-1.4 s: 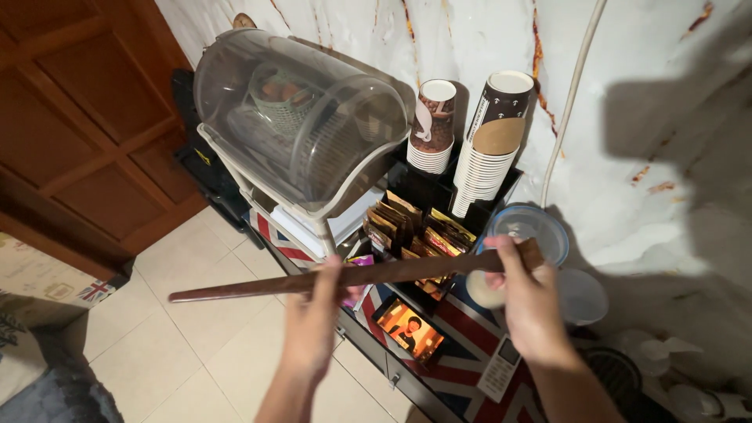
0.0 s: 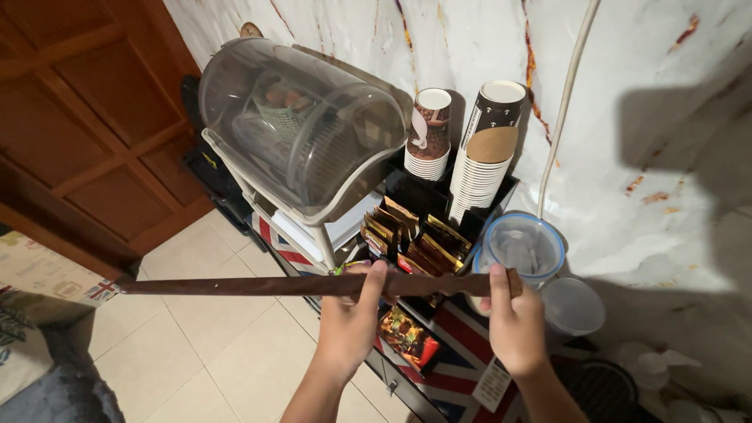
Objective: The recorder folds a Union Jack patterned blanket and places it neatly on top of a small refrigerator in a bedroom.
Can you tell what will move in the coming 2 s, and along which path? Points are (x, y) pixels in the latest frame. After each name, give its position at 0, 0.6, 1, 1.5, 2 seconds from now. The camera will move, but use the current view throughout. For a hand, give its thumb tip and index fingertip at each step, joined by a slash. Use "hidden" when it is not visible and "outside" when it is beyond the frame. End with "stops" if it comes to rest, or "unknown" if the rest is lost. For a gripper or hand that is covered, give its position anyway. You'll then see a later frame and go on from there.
long brown wooden stick: (322, 286) (310, 286) (301, 284) (296, 279) (310, 282)
right hand: (498, 269)/(485, 295) (499, 277)/(492, 289) (494, 279)/(496, 296) (474, 283)/(497, 312) (478, 273)/(487, 304)

